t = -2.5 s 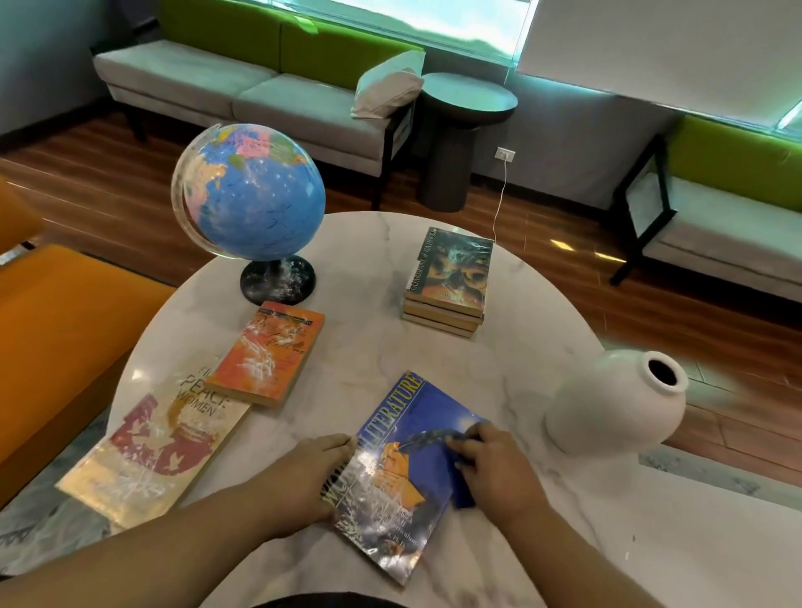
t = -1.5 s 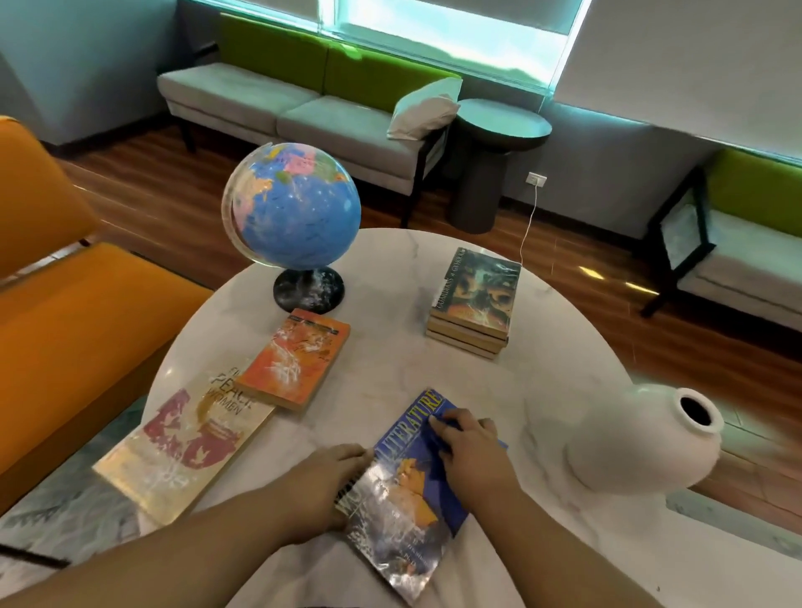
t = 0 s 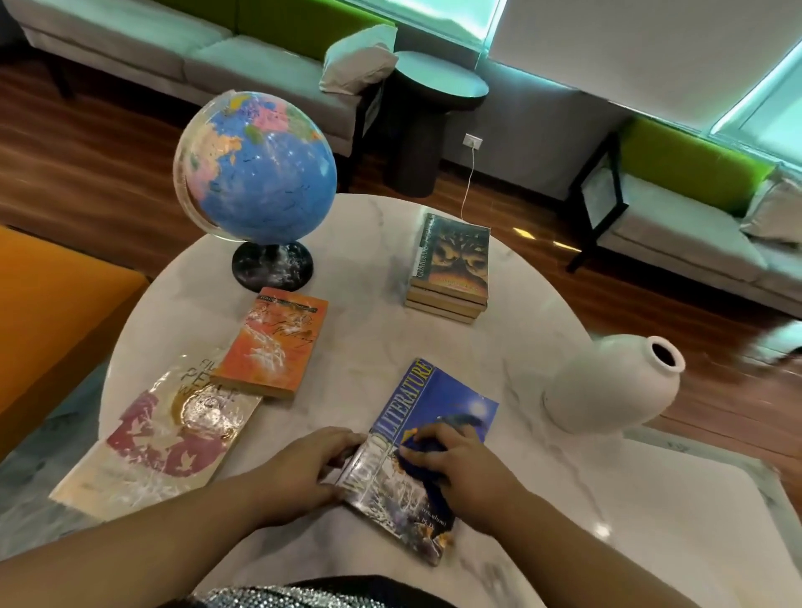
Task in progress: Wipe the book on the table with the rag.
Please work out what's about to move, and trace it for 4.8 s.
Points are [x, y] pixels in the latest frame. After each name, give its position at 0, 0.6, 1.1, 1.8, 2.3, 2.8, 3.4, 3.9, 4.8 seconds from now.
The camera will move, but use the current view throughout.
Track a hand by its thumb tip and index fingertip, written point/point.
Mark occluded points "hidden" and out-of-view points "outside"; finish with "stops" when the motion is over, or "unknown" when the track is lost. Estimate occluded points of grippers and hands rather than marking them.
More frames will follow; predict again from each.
dark blue rag: [432, 483] [429, 494] [442, 490] [445, 516] [425, 549] [428, 520] [409, 540] [424, 507] [416, 489]
right hand: [428, 464]/[396, 441] [429, 497]/[420, 452] [444, 477]/[438, 440] [442, 507]/[431, 473] [420, 528]/[397, 504] [423, 507]/[403, 479] [400, 549]/[379, 515] [422, 495]/[405, 457] [416, 473]/[398, 442]

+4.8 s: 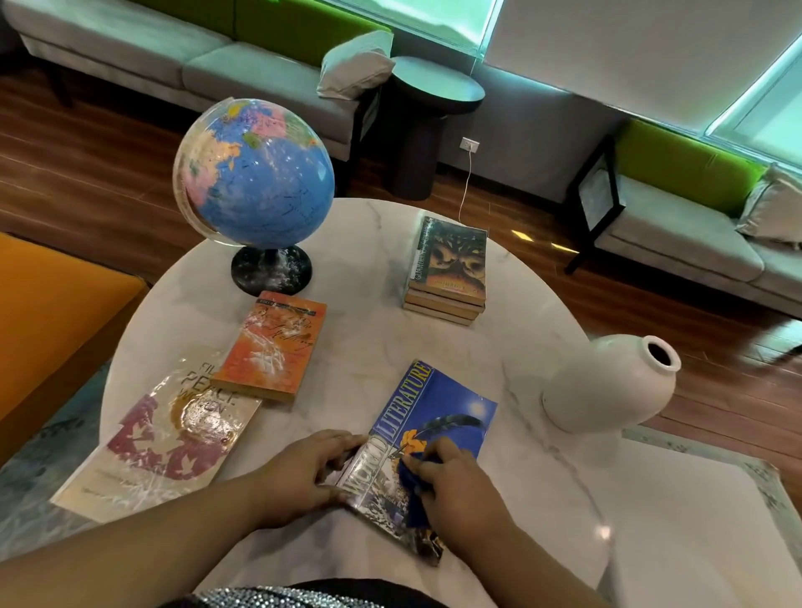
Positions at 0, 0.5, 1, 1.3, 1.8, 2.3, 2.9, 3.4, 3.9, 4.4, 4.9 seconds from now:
dark blue rag: [415, 490] [404, 514] [403, 488] [411, 473] [397, 487] [395, 470] [444, 449] [370, 501] [361, 519] [372, 473] [432, 448]
left hand: [356, 493]/[372, 430] [353, 495]/[371, 432] [353, 495]/[370, 433] [354, 493]/[371, 431] [350, 494]/[370, 431] [348, 495]/[368, 430] [339, 497]/[369, 429] [347, 496]/[375, 433] [348, 495]/[372, 434] [359, 498]/[368, 435] [354, 498]/[365, 441]
right hand: [415, 474]/[397, 443] [400, 495]/[380, 465] [403, 489]/[380, 454] [414, 463]/[396, 428] [404, 483]/[375, 459] [397, 461]/[371, 440] [450, 422]/[428, 399] [369, 527]/[346, 476] [364, 549]/[335, 497] [360, 487]/[352, 430] [421, 448]/[427, 400]

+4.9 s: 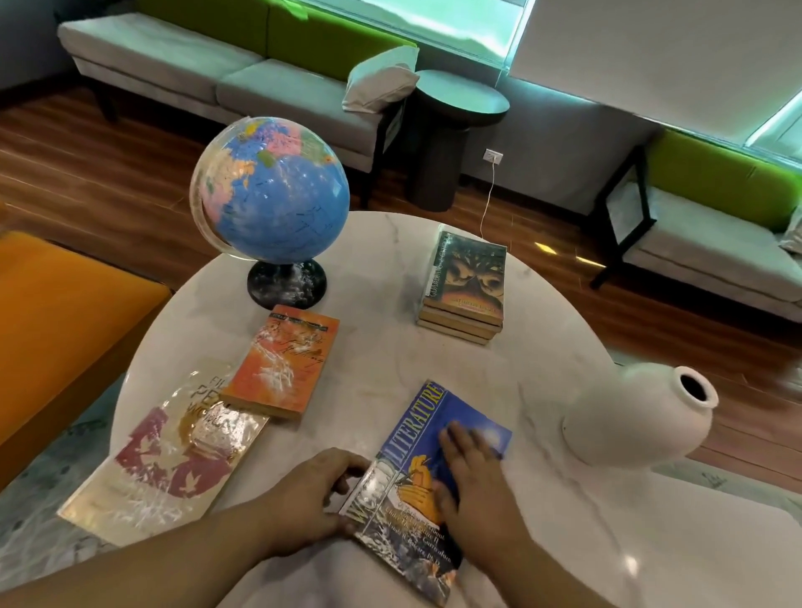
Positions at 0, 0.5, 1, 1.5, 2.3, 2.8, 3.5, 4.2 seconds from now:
blue World Literature book: [425, 486] [432, 489] [450, 428] [454, 433] [428, 472] [431, 472] [422, 471] [441, 416]
dark blue rag: [442, 478] [448, 520] [497, 446] [527, 427] [535, 547] [401, 496] [474, 460] [545, 512]
left hand: [358, 527]/[372, 467] [381, 524]/[364, 505] [425, 450]/[411, 438] [417, 444]/[418, 430] [349, 571]/[388, 529] [372, 533]/[400, 516] [373, 515]/[391, 496] [372, 409]/[398, 393]
right hand: [430, 477]/[439, 425] [450, 524]/[441, 468] [480, 439]/[485, 403] [530, 424]/[532, 386] [535, 530]/[541, 506] [406, 477]/[394, 449] [480, 455]/[464, 425] [556, 459]/[539, 455]

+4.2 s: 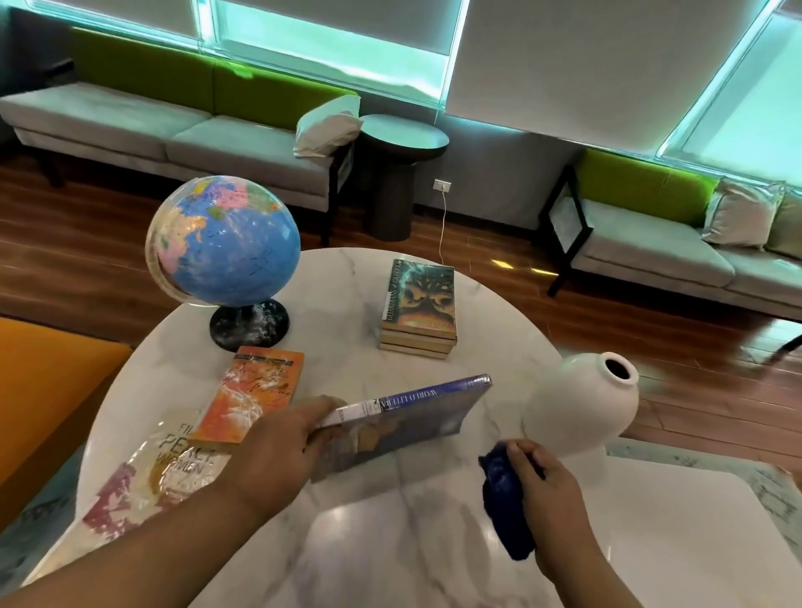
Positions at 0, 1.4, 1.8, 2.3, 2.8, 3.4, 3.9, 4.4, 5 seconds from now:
blue World Literature book: [399, 424] [427, 283] stops
orange paperback book: [251, 397] [251, 397] [251, 397] [256, 400] [367, 471] [380, 502] stops
dark blue rag: [505, 499] [458, 362] [459, 376] [439, 487] [478, 515] [437, 523] [440, 514] [443, 516] [432, 536]
left hand: [334, 427]/[356, 408] [390, 319]/[388, 309] [372, 331]/[378, 308] [296, 434]/[217, 375] [364, 542]/[331, 450] [367, 559]/[343, 444] stops
right hand: [509, 449]/[494, 448] [454, 335]/[445, 322] [457, 343]/[458, 336] [433, 451]/[426, 448] [467, 465]/[460, 467] [434, 491]/[434, 466] [429, 501]/[420, 467] [426, 495]/[416, 483] [420, 502]/[409, 489]

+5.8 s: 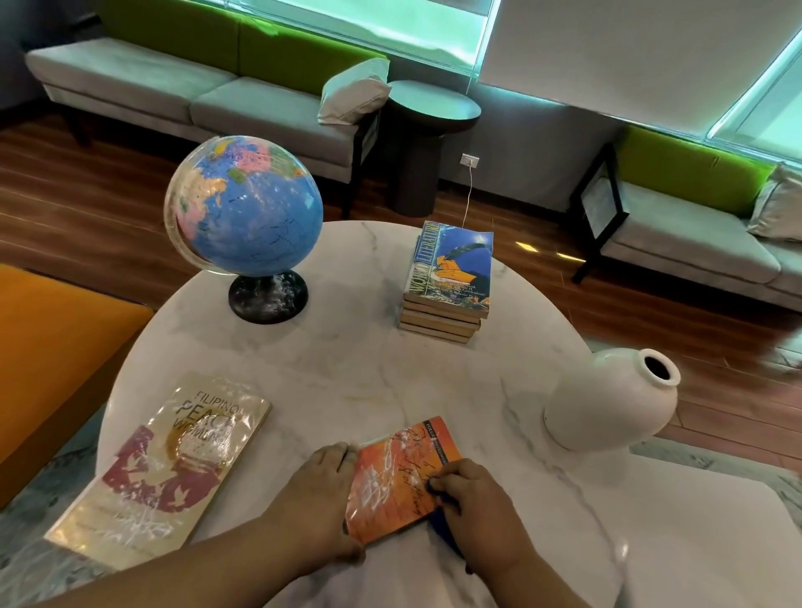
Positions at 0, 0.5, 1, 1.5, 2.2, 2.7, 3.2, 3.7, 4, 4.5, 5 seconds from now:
dark blue rag: [444, 521] [431, 531] [440, 510] [458, 488] [440, 483] [438, 483] [428, 496] [410, 457] [418, 460] [419, 486] [414, 504]
right hand: [436, 491]/[423, 473] [401, 490]/[401, 473] [432, 471]/[418, 455] [448, 446]/[442, 447] [426, 436]/[428, 437] [420, 440]/[420, 439] [414, 456]/[405, 451] [403, 452]/[393, 407] [416, 443]/[388, 417] [414, 464]/[385, 456] [408, 476]/[385, 455]

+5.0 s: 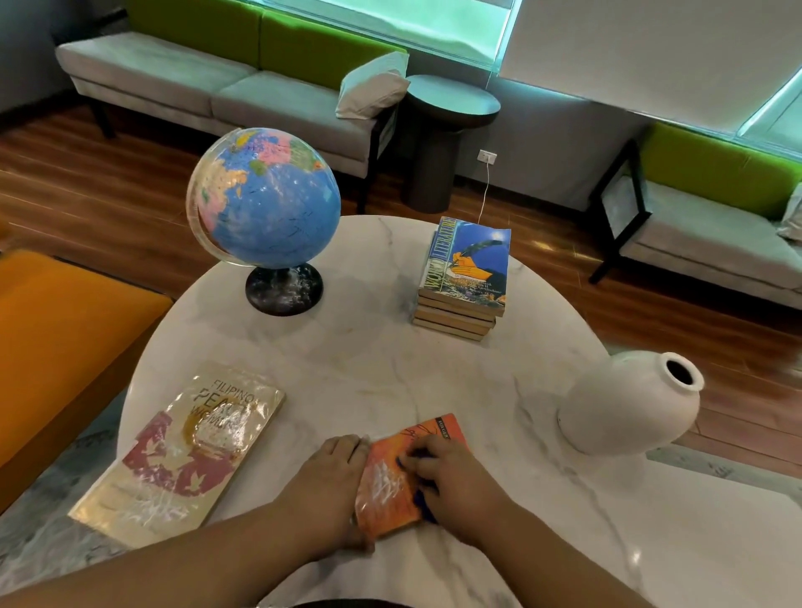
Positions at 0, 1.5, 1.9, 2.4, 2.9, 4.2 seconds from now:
dark blue rag: [425, 500] [419, 522] [419, 538] [395, 529] [399, 525] [447, 499]
right hand: [420, 472]/[397, 451] [405, 493]/[390, 472] [401, 509]/[385, 488] [390, 514]/[360, 504] [374, 522]/[383, 508] [434, 457]/[430, 446]

